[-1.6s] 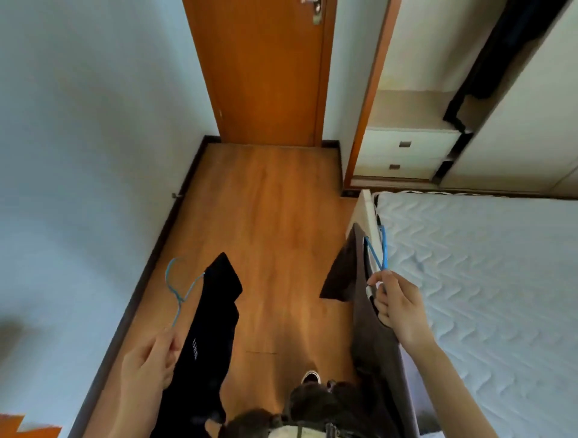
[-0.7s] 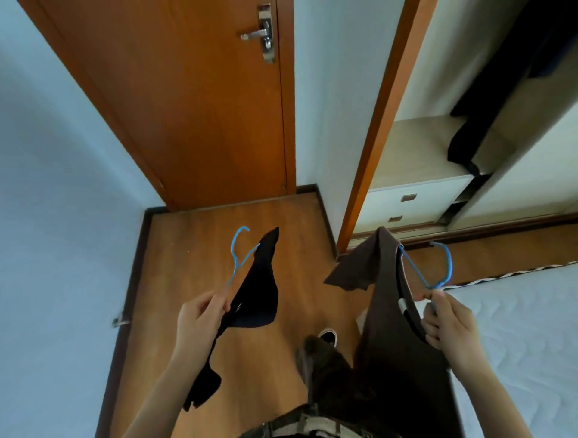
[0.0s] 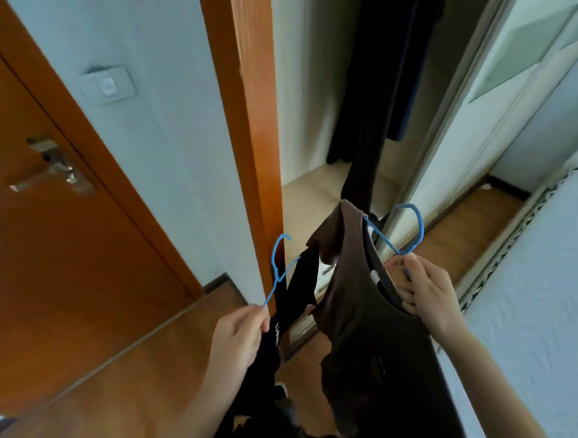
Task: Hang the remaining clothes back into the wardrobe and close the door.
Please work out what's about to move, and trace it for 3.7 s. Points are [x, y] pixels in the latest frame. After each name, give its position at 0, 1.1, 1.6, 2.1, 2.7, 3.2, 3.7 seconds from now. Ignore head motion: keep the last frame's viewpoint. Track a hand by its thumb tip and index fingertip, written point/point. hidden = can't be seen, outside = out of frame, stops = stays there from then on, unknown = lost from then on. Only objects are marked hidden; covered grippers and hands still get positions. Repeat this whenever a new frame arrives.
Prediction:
black Li-Ning T-shirt on a blue hanger: [275, 339] [332, 69] outside outside outside outside outside
gray-brown T-shirt on a blue hanger: [375, 339] [389, 41] outside outside outside outside outside
left hand: [265, 307]/[263, 333] [326, 8]/[342, 11] outside outside outside outside outside
right hand: [408, 253]/[386, 270] outside outside outside outside outside outside

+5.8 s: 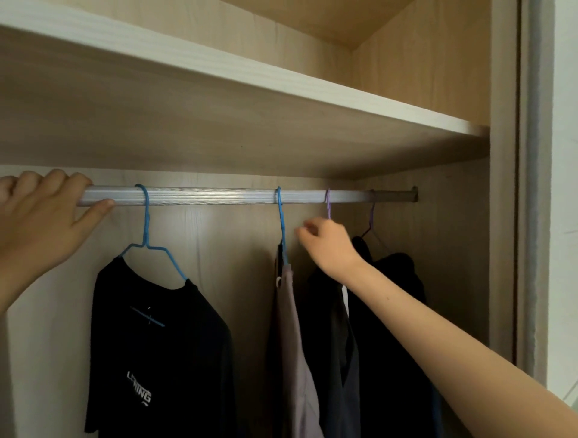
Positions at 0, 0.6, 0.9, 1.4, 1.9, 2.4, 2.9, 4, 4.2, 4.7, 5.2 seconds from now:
black Li-Ning T-shirt on a blue hanger: [158, 370] [158, 370] [158, 370] [181, 380] outside outside outside outside outside outside hidden
gray-brown T-shirt on a blue hanger: [294, 366] [281, 360] [298, 393] [298, 393] [298, 393] [298, 393] [298, 393] [298, 393] [298, 393] hidden hidden
white sliding wardrobe door: [562, 226] [562, 226] [562, 226] [562, 226] [562, 226] [562, 226] [562, 226] outside outside outside hidden
left hand: [106, 195]/[84, 190] [107, 200]/[80, 196] [110, 201]/[83, 196] [110, 199]/[84, 195] [66, 289]/[67, 261] outside outside outside outside unknown
right hand: [301, 229]/[305, 232] [262, 258]/[256, 239] [179, 252]/[199, 264] [191, 252]/[193, 263] [153, 359]/[154, 328] outside outside outside outside outside unknown

